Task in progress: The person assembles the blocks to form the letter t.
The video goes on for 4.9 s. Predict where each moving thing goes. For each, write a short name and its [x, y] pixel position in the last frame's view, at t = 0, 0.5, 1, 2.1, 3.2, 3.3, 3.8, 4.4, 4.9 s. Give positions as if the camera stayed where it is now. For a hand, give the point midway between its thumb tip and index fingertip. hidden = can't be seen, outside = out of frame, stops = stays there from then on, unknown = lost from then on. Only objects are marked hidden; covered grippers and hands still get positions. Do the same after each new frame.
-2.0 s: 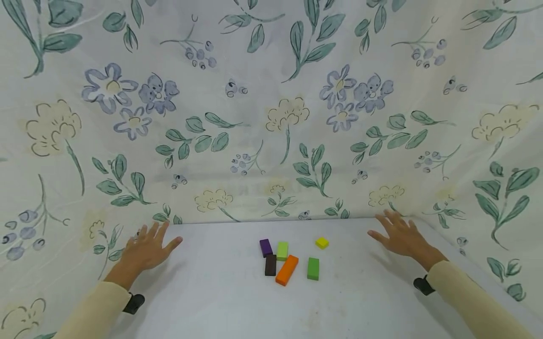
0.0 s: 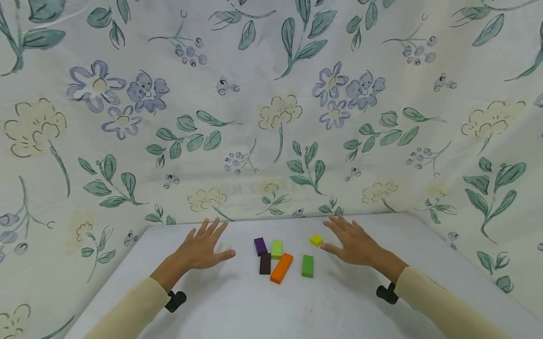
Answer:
long orange block: [282, 268] [282, 268] [282, 268] [283, 267] [282, 274] [282, 281] [289, 305] [285, 301] [286, 301]
green block: [308, 266] [308, 266] [308, 266] [308, 266] [306, 269] [305, 270] [304, 270] [300, 268] [296, 271]
left hand: [225, 237] [235, 241] [250, 252] [282, 268] [282, 275] [283, 283] [286, 311] [277, 312] [277, 311]
right hand: [317, 235] [309, 240] [303, 245] [304, 261] [304, 271] [303, 271] [302, 272] [296, 270] [293, 274]

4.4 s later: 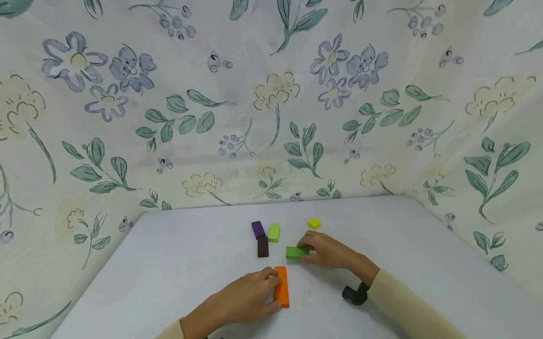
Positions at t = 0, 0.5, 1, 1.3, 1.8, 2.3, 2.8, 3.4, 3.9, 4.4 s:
green block: [297, 253] [293, 256] [292, 261] stops
left hand: [275, 297] [274, 296] [273, 296] [274, 296] [274, 295] [274, 295] [273, 292] [255, 256] [252, 243] [255, 243]
right hand: [294, 255] [290, 259] [288, 264] stops

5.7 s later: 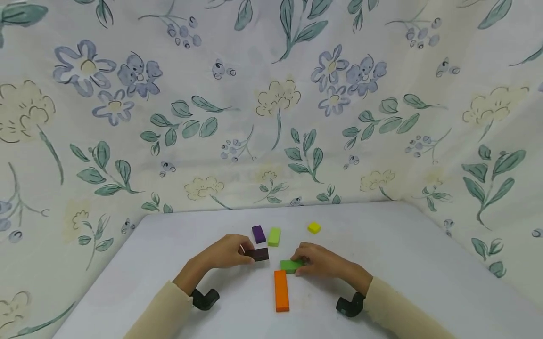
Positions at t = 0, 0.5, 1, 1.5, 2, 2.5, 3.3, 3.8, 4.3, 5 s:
dark brown block: [258, 254] [260, 257] [265, 261] [267, 264] [269, 266] stops
left hand: [249, 257] [251, 261] [255, 265] [257, 267] [259, 270] [258, 271] [258, 271] [259, 270] [260, 271] [276, 274]

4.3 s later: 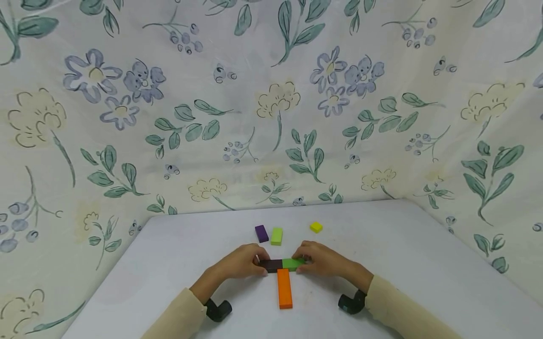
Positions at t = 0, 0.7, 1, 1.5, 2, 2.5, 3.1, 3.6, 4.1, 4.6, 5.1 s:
purple block: [261, 234] [261, 234] [261, 234] [261, 234] [261, 234] [261, 234] [262, 232] [262, 233] [271, 237] [279, 243] [280, 245]
left hand: [263, 269] [279, 272] [284, 278] [282, 272] [259, 241] [252, 228] [256, 233] [257, 234] [266, 239] [273, 244] [274, 246]

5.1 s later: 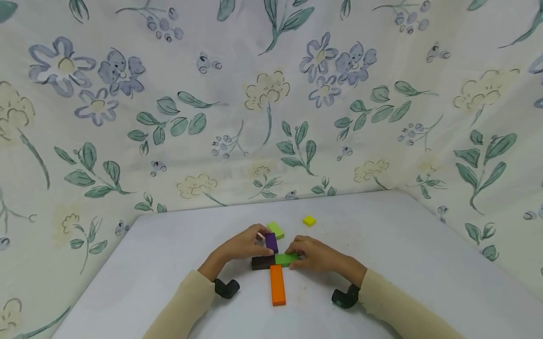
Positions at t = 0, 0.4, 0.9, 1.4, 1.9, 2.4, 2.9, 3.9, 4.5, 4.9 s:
left hand: [266, 243] [267, 243] [267, 244] [268, 247] [268, 248] [273, 260] stops

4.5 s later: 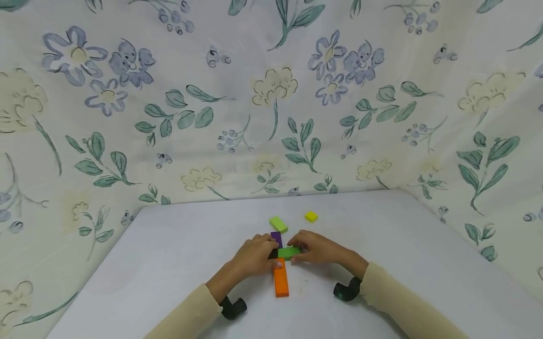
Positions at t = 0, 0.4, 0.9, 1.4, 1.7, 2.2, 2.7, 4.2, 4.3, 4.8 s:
right hand: [284, 255] [284, 255] [284, 254] [285, 252] [286, 251] [287, 244] [297, 232] [308, 218] stops

